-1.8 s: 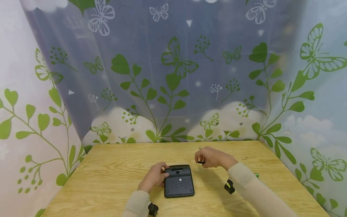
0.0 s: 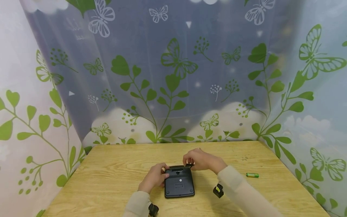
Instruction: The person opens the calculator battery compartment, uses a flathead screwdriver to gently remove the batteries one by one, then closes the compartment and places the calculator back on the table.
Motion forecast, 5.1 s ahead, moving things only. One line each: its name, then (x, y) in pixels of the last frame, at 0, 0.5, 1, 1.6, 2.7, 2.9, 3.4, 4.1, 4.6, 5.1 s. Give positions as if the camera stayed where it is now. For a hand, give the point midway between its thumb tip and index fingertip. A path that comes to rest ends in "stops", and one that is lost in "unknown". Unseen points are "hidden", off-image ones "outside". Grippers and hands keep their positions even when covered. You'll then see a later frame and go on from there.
small black battery cover: (190, 165) (186, 166) (183, 168) (181, 169) (179, 168) (178, 168) stops
right hand: (188, 164) (184, 165) (181, 167) (179, 168) (177, 167) stops

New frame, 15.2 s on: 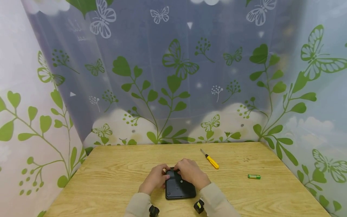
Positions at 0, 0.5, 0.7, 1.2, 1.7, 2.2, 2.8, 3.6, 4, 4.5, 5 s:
right hand: (177, 169) (177, 168) (179, 168) (185, 166) (187, 166) (187, 168) stops

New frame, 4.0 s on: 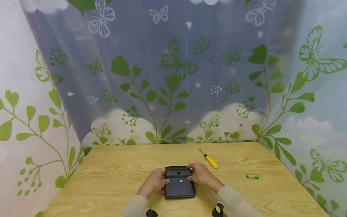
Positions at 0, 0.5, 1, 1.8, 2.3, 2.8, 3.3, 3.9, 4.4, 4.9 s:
black desk calculator: (179, 182) (179, 182) (179, 180) (178, 176) (178, 174) (177, 171) (176, 170) (176, 169) (179, 167) (185, 165)
small black battery cover: (178, 172) (179, 171) (179, 170) (181, 167) (182, 166) (182, 164) (182, 163) hidden hidden hidden
left hand: (168, 175) (168, 173) (169, 174) (170, 170) (170, 168) (169, 164) (169, 163) (170, 161) (175, 163) (183, 169)
right hand: (186, 170) (187, 170) (187, 170) (187, 169) (187, 170) (186, 172) (186, 172) (187, 158) (187, 149) (187, 150)

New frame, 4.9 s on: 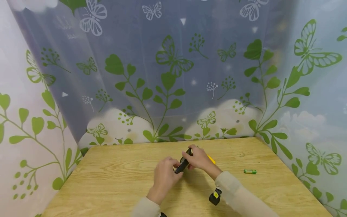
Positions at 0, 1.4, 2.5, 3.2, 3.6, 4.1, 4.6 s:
black desk calculator: (183, 163) (182, 171) stops
left hand: (181, 167) (176, 164) (169, 162) (169, 162) (169, 161) stops
right hand: (184, 148) (188, 155) (188, 157) (189, 156) stops

